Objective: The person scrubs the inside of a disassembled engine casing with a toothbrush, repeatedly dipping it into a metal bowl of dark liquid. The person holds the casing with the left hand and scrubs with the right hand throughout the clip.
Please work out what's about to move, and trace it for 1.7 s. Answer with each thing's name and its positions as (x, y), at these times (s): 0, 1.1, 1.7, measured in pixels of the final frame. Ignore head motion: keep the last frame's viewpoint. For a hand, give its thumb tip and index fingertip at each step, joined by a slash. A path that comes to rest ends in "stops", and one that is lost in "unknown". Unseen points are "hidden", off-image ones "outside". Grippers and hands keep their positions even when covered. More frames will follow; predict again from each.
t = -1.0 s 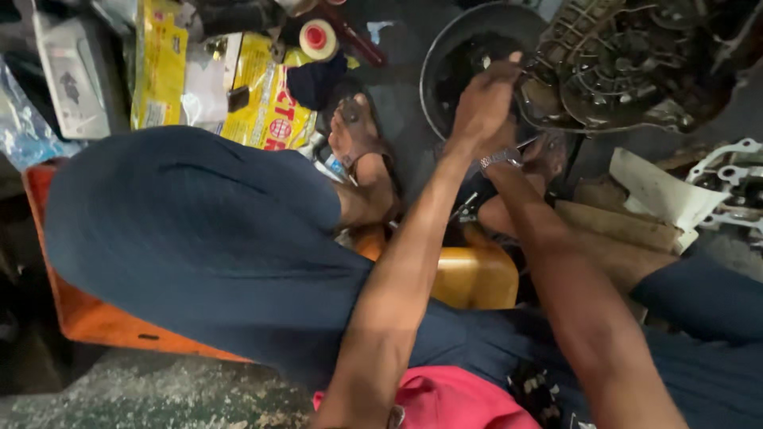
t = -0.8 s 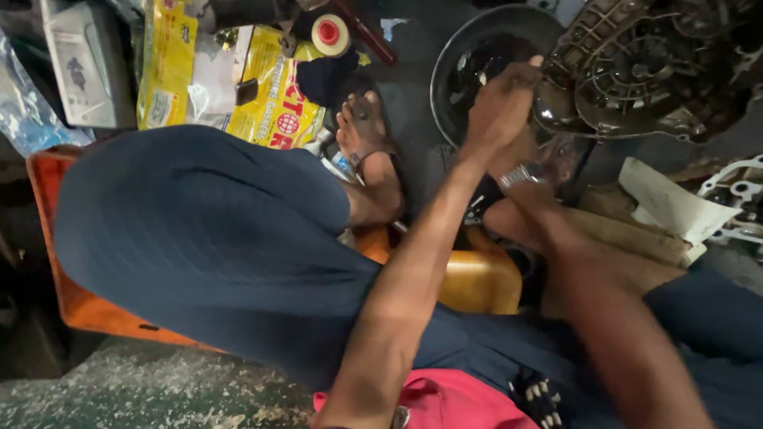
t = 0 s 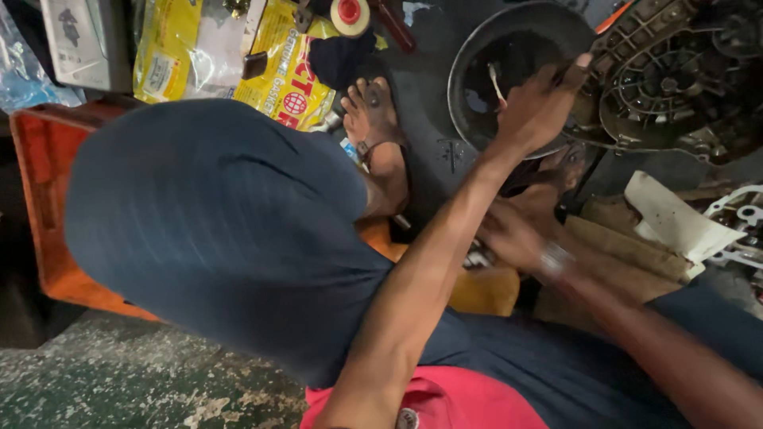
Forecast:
left hand: (596, 72)/(590, 51) (597, 65)/(574, 79) (599, 64)/(566, 68)
right hand: (466, 220)/(460, 203) (363, 143)/(349, 109) (364, 144)/(349, 112)

